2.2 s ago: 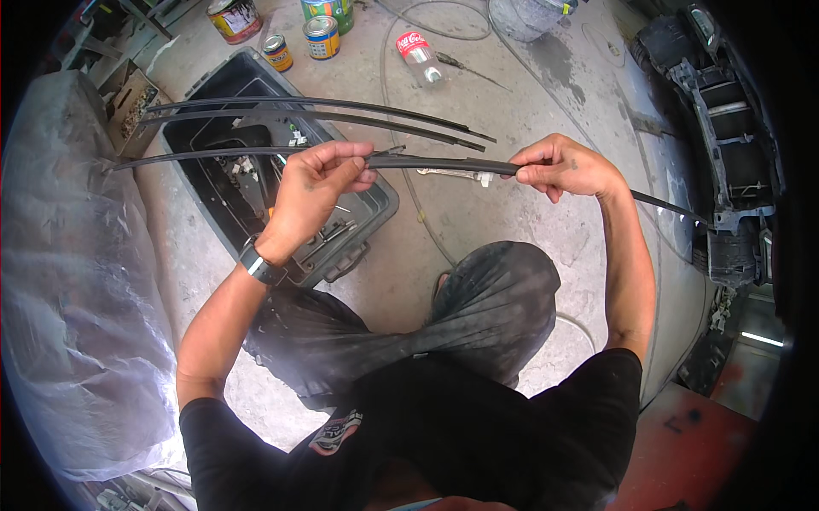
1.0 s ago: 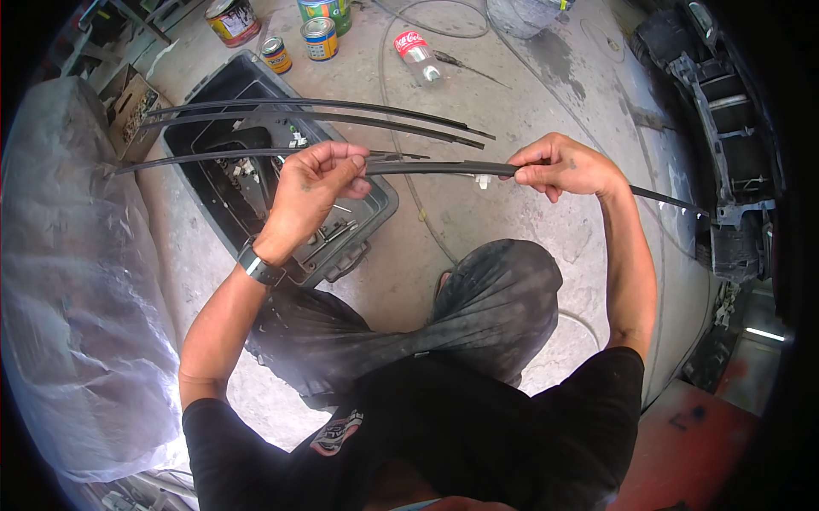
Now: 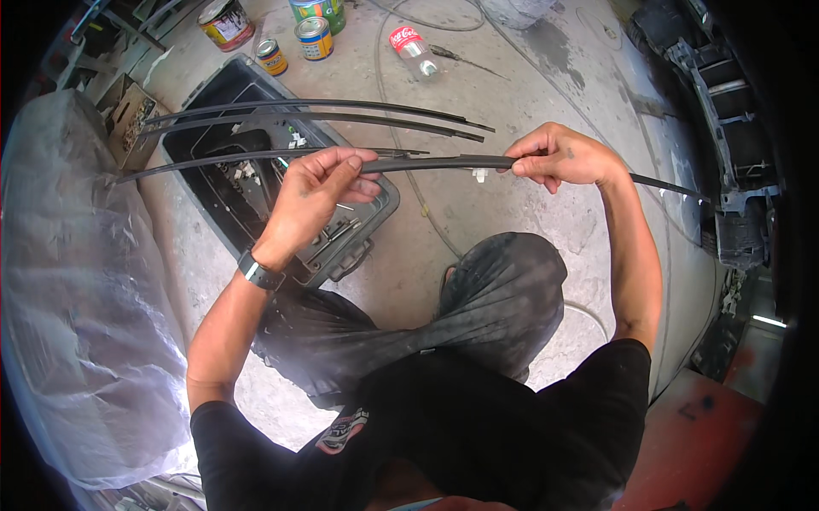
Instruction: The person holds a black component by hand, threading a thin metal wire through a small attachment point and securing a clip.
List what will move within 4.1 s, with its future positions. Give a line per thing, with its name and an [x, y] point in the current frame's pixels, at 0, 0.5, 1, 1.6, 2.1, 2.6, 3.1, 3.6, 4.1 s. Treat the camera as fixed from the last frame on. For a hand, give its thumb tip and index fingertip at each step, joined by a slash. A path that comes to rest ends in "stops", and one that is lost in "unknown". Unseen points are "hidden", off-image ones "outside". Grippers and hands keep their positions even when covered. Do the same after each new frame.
long black trim strip with white clips: [507, 162] [507, 165] [509, 167] [503, 149] [519, 170] [519, 202] [511, 202] [500, 203] [496, 225]
left hand: [360, 159]/[375, 157] [367, 166]/[375, 164] [367, 165]/[377, 165] [351, 138]/[360, 137] [377, 147]/[386, 143] [392, 170]/[399, 167] [382, 166]/[389, 163] [374, 166]/[381, 163] [370, 173]/[378, 172]
right hand: [516, 169]/[509, 171] [513, 171]/[507, 173] [514, 172]/[509, 173] [508, 155]/[500, 158] [522, 179]/[519, 169] [521, 209]/[517, 202] [513, 209]/[511, 195] [507, 214]/[503, 203] [502, 236]/[499, 226]

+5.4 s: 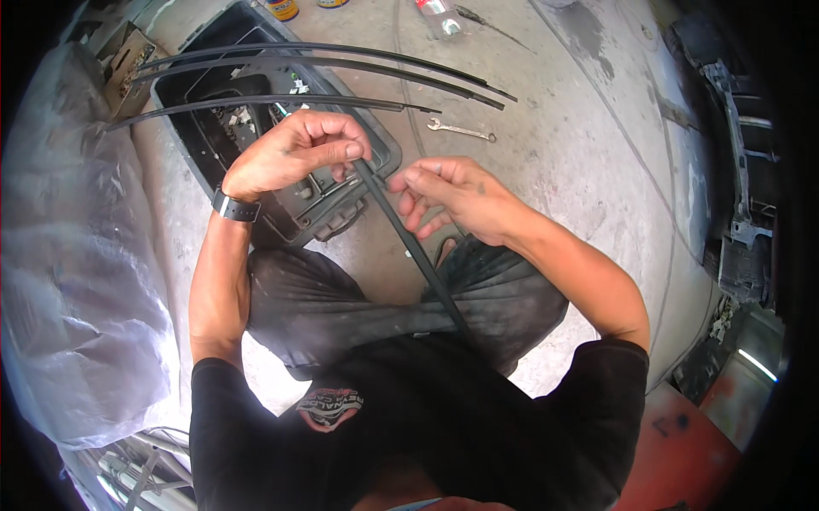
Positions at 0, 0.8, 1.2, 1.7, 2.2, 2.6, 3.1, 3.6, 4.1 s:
long black trim strip with white clips: [433, 278] [438, 267] [456, 244] [458, 242] [454, 242] [450, 246] [472, 267] [463, 272] [467, 284]
left hand: [362, 149]/[367, 156] [369, 135]/[385, 122] [380, 140]/[391, 126] [410, 144]/[425, 133] [419, 142]/[433, 142] [426, 149]/[428, 150] [465, 201]/[453, 196] [451, 198]/[445, 192] [434, 201]/[435, 200]
right hand: [409, 173]/[397, 194] [395, 165]/[385, 189] [411, 128]/[408, 141] [430, 139]/[433, 151] [436, 89]/[421, 87] [413, 90]/[402, 93] [463, 153]/[455, 140] [452, 157]/[448, 151] [443, 208]/[434, 222]

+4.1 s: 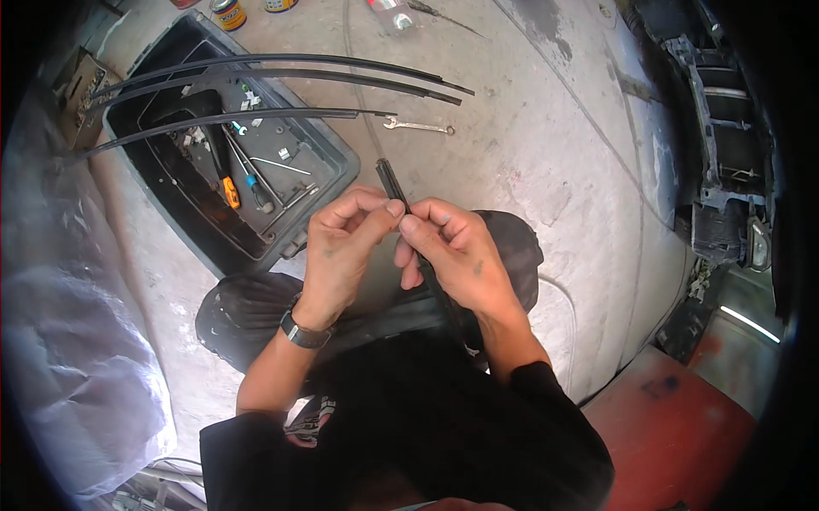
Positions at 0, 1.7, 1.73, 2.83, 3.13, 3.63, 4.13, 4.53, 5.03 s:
long black trim strip with white clips: [439, 294] [492, 314] [493, 314] [497, 306] [502, 306] [500, 310] [495, 306] [459, 245] [454, 255]
left hand: [398, 213]/[399, 213] [418, 228]/[421, 207] [409, 221]/[415, 205] [422, 216]/[425, 208] [420, 217]/[424, 208] [423, 227]/[427, 219] [416, 230]/[430, 216] [419, 239]/[426, 215] [405, 206]/[407, 196]
right hand: [407, 221]/[400, 234] [474, 255]/[459, 283] [472, 255]/[457, 282] [462, 258]/[445, 286] [469, 258]/[453, 289] [466, 267]/[450, 290] [460, 257]/[444, 285] [462, 251]/[460, 260] [443, 249]/[445, 254]

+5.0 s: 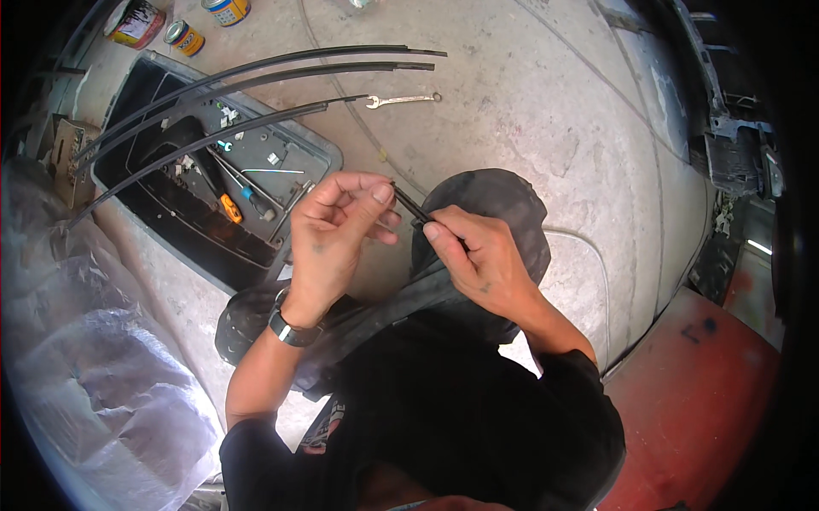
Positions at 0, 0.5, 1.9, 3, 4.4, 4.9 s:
long black trim strip with white clips: [448, 235] [460, 241] [446, 273] [310, 243] [332, 240] [340, 238]
left hand: [384, 194]/[385, 182] [385, 192]/[392, 183] [354, 177]/[372, 162] [178, 163]/[189, 126] [247, 160]/[255, 128] [266, 161]/[261, 133]
right hand: [436, 230]/[440, 234] [437, 238]/[438, 237] [404, 199]/[385, 225] [219, 165]/[212, 187] [190, 103]/[189, 107] [183, 106]/[189, 114]

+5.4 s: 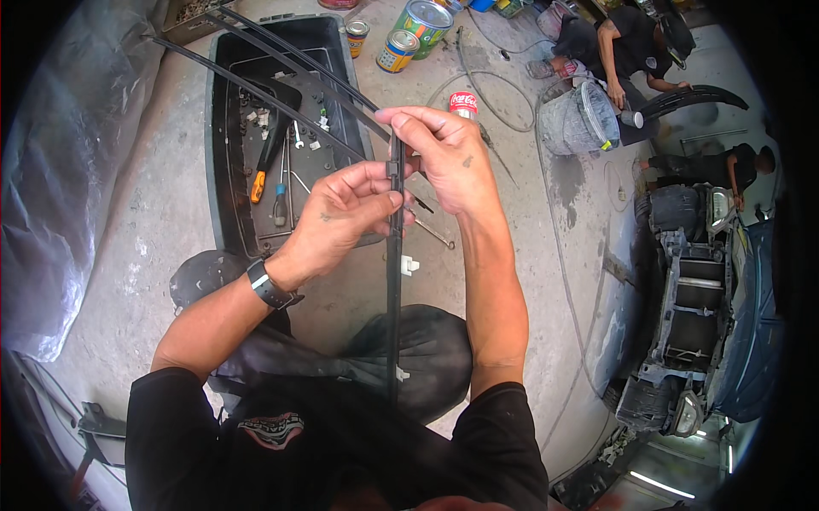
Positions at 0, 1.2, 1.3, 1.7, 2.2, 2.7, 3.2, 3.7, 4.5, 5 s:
long black trim strip with white clips: [394, 281] [395, 281] [395, 283] [395, 283] [394, 307] [399, 330] [428, 339] [425, 337] [455, 316] [461, 325]
left hand: [399, 194]/[409, 175] [407, 202]/[403, 196] [406, 202]/[402, 195] [402, 205]/[397, 199] [403, 218]/[394, 215] [406, 233]/[395, 223] [418, 229]/[420, 193] [414, 239]/[421, 204] [425, 294]/[431, 271] [434, 320]/[450, 294]
right hand: [400, 119]/[384, 120] [412, 140]/[392, 129] [414, 141]/[398, 127] [409, 159]/[403, 136] [389, 252]/[413, 201] [399, 257]/[414, 217] [442, 278]/[434, 242] [435, 288]/[421, 254] [459, 329]/[446, 301] [476, 349]/[459, 323]

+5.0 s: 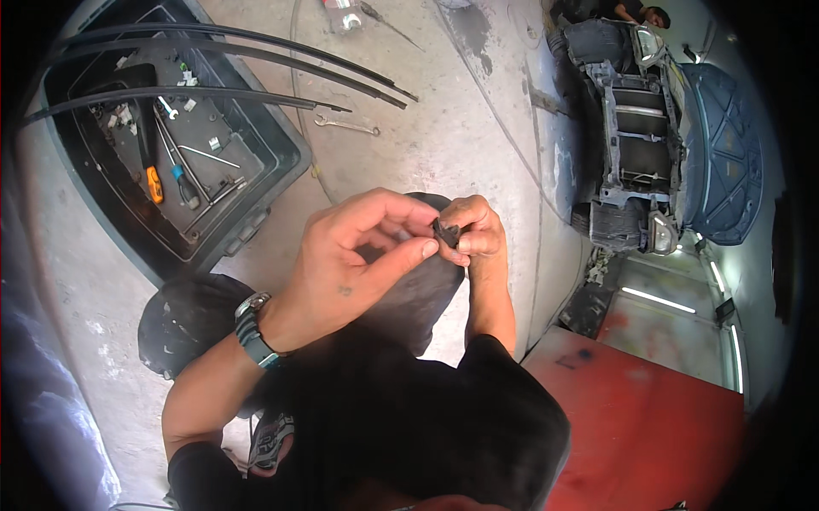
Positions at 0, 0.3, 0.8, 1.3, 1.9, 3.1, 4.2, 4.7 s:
long black trim strip with white clips: [449, 236] [443, 235] [443, 238] [435, 235] [450, 241] [401, 229] [419, 247] [425, 233]
small screwdriver with blue and grey handle: [177, 171] [177, 171] [177, 171] [177, 171] [177, 171] [177, 171] [177, 171] [248, 135]
left hand: [425, 250]/[431, 214] [414, 236]/[429, 199] [403, 225]/[408, 194] [394, 232]/[397, 197] [366, 205]/[365, 178] [172, 85]/[176, 85] [212, 205]/[207, 197] [248, 143]/[243, 146]
right hand: [468, 248]/[440, 228] [462, 245]/[432, 227] [452, 241]/[417, 220] [441, 242]/[412, 219] [427, 227]/[399, 211] [405, 232]/[376, 213] [421, 255]/[397, 228] [399, 223]/[372, 201]

